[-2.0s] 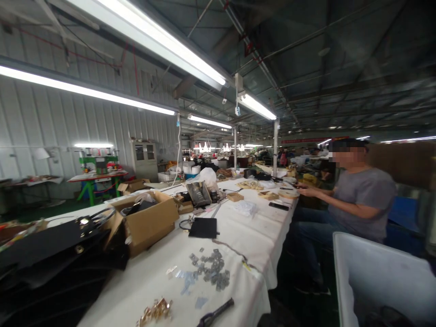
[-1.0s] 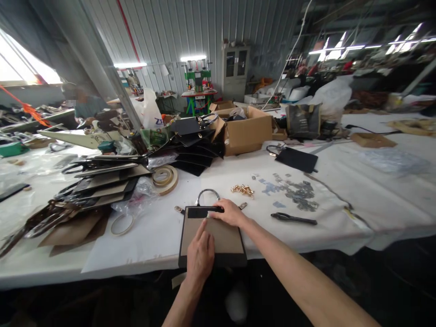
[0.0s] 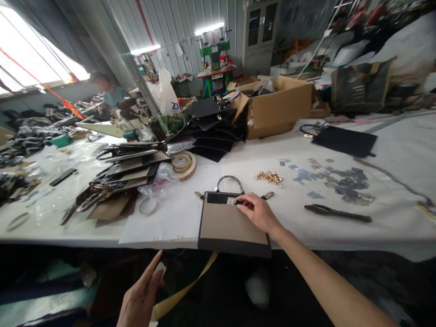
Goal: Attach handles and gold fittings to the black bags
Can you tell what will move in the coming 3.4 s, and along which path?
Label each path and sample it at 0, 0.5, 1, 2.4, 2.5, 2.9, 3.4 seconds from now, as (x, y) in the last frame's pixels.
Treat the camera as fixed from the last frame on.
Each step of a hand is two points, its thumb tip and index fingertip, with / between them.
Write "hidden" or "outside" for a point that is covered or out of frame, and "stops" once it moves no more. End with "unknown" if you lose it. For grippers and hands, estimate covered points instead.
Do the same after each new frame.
strip of tape with tan backing: (183, 292) (193, 263) (200, 272) stops
left hand: (160, 271)/(154, 252) (170, 235)/(158, 229) (182, 220)/(177, 214) (231, 207)/(229, 198) stops

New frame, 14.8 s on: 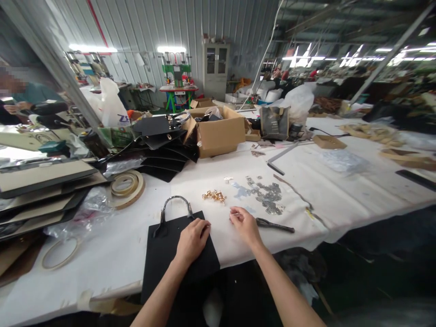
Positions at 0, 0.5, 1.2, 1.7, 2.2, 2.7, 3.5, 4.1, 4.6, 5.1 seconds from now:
gold clasp fitting: hidden (222, 201) (203, 242) (194, 248) (205, 269) (210, 276) (215, 269) (216, 278) (196, 296) (183, 273)
left hand: (208, 227)/(210, 226) (208, 227)/(209, 229) (206, 249)/(203, 234) (194, 261)/(192, 244) (211, 285)/(202, 271) (217, 292)/(206, 267) (220, 282)/(211, 269) (221, 296)/(216, 280) (198, 305)/(190, 294) (183, 301)/(185, 291)
right hand: (231, 214)/(230, 210) (226, 205)/(225, 205) (204, 250)/(206, 245) (199, 256)/(202, 249) (213, 272)/(207, 267) (220, 276)/(214, 275) (226, 273)/(222, 264) (228, 286)/(222, 287) (209, 295)/(203, 290) (189, 275)/(186, 272)

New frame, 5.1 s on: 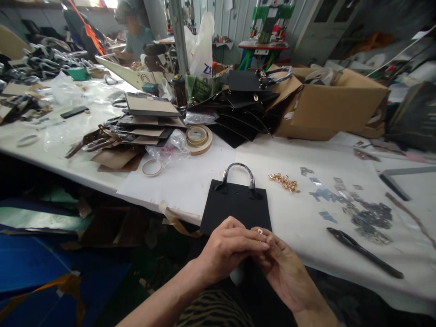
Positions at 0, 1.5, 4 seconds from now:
beige-backed black bag panel with handle: (236, 208) (233, 213) (310, 237)
gold clasp fitting: (260, 233) (245, 190) hidden
left hand: (260, 256)/(270, 251) (223, 184)/(233, 189) (303, 221)/(306, 201)
right hand: (266, 238)/(255, 233) (247, 190)/(246, 189) (373, 255)/(307, 209)

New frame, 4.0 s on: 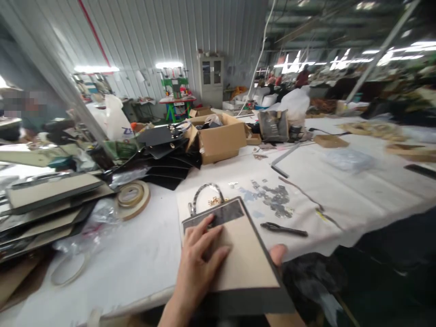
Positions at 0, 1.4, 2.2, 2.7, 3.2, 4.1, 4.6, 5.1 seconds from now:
beige-backed black bag panel with handle: (232, 259) (206, 255) (211, 262) stops
small grey metal backing plate: hidden hidden hidden (291, 206) (244, 215) (202, 236) stops
left hand: (221, 248)/(218, 228) (191, 230)/(181, 224) (209, 235)/(204, 221) (209, 234)/(204, 220) (215, 244)/(208, 228) (212, 242)/(205, 230) (211, 242)/(205, 229) (199, 238)/(201, 236)
right hand: (257, 253)/(222, 233) (224, 228)/(221, 220) (292, 202)/(289, 201) (290, 206)/(291, 207) (247, 217)/(248, 211) (205, 233)/(202, 235) stops

